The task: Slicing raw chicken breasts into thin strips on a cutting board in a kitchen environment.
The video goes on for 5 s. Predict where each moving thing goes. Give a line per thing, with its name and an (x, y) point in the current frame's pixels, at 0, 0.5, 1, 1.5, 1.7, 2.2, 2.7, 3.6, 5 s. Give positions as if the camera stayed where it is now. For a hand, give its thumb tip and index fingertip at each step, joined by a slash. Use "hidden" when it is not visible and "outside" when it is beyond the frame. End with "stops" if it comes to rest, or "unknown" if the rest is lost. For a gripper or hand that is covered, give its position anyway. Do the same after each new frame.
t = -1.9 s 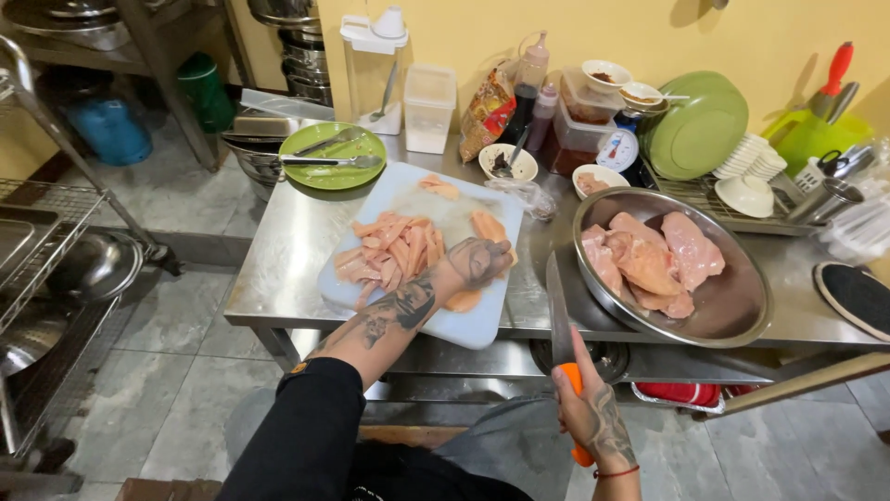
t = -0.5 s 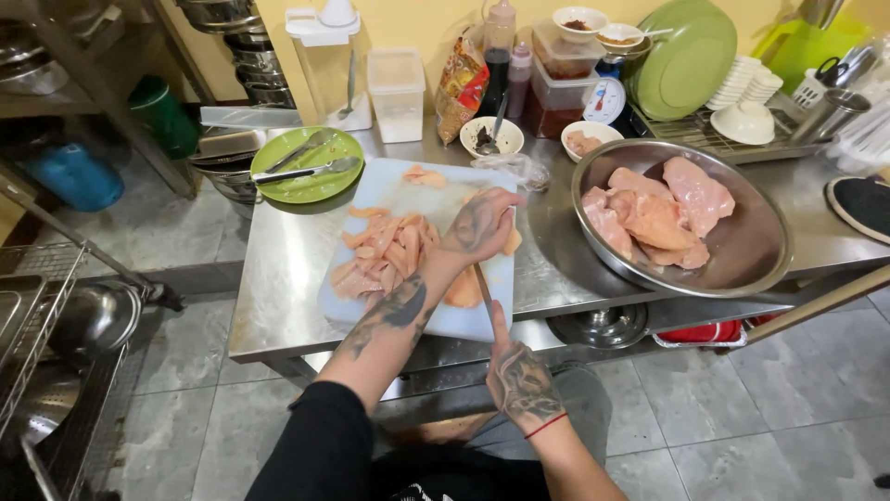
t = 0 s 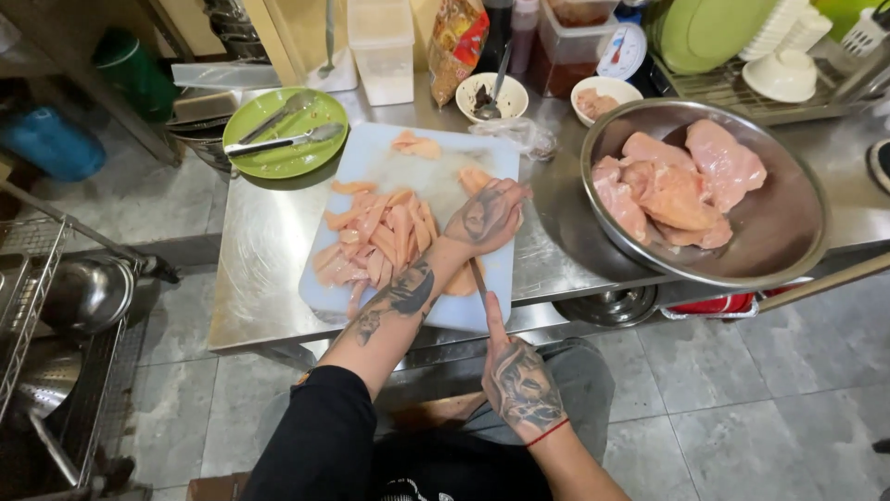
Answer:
orange-handled kitchen knife: (483, 288) (482, 285) (478, 274) (473, 263) (469, 251) (474, 228) (559, 236) (489, 260) (487, 262)
small raw chicken breast piece: (463, 278) (467, 270) (466, 273) (469, 246) (464, 247) (464, 250) (463, 250) (461, 251) (468, 255)
left hand: (516, 206)/(531, 194) (522, 200)/(531, 197) (523, 197)/(527, 187) (468, 259)/(468, 221) (456, 292)/(464, 260) (466, 291)/(471, 274) (484, 242)/(494, 231) (386, 189)/(384, 181) (508, 179)/(520, 172)
right hand: (508, 352)/(516, 359) (487, 372)/(481, 325) (483, 341)/(487, 278) (480, 321)/(475, 277) (487, 313)/(476, 268) (488, 274)/(484, 238) (555, 268)/(562, 221) (511, 309)/(506, 263) (524, 318)/(510, 304)

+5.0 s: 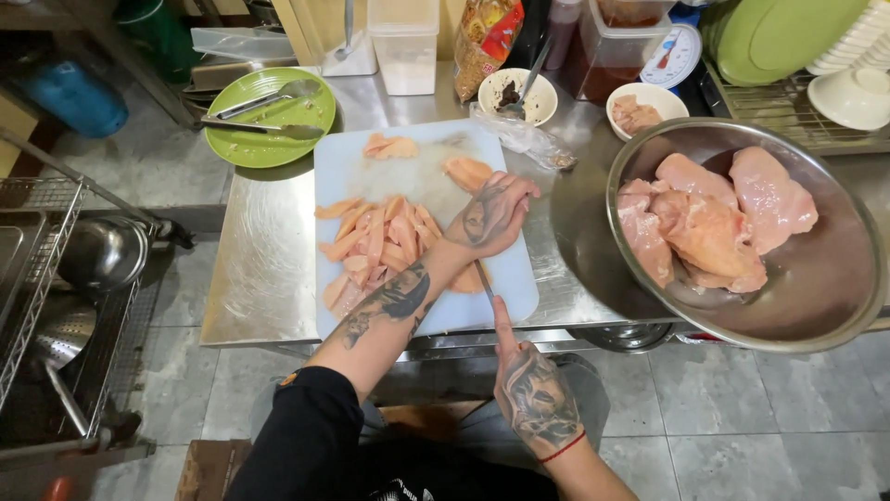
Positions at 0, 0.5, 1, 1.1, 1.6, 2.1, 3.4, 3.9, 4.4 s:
orange-handled kitchen knife: (488, 288) (488, 285) (490, 281) (491, 286) (481, 290) (485, 280) (506, 284) (514, 288) (508, 283)
small raw chicken breast piece: (470, 277) (471, 280) (478, 278) (477, 282) (463, 271) (471, 269) (492, 259) (489, 260) (486, 243)
left hand: (522, 202)/(536, 196) (509, 210)/(524, 200) (521, 206)/(522, 189) (521, 206)/(524, 187) (461, 286)/(462, 271) (470, 295)/(470, 285) (516, 195)/(518, 176) (517, 199)/(521, 174) (465, 225)/(470, 204)
right hand: (521, 354)/(507, 336) (507, 340)/(509, 310) (507, 343)/(497, 289) (505, 345)/(495, 290) (487, 335)/(482, 277) (502, 347)/(490, 288) (531, 331)/(513, 279) (530, 316)/(514, 272) (520, 317)/(507, 271)

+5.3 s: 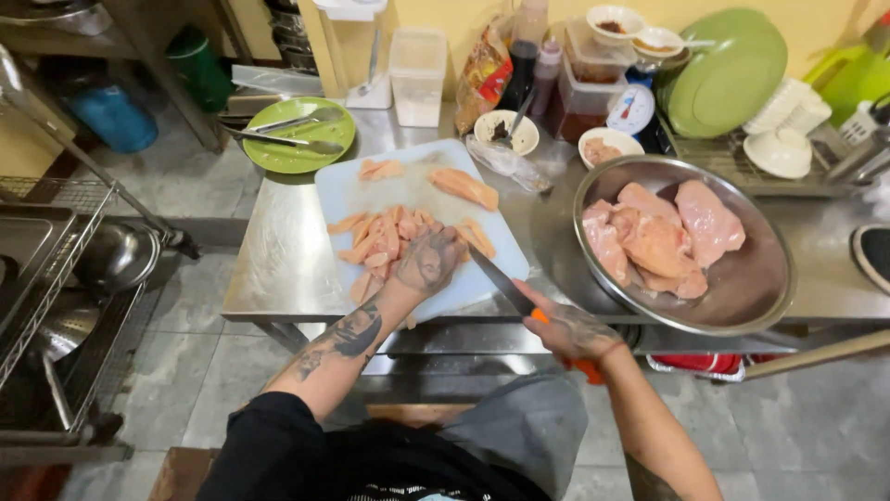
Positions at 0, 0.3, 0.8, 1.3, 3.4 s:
orange-handled kitchen knife: (509, 288) (520, 287) (549, 254) (538, 255) (553, 300)
left hand: (457, 256)/(455, 256) (462, 255)/(462, 252) (474, 235)/(466, 232) (431, 199)/(434, 186) (451, 232)/(457, 218)
right hand: (522, 320)/(510, 282) (536, 318)/(529, 285) (554, 285)/(553, 247) (545, 283)/(545, 244) (559, 341)/(568, 301)

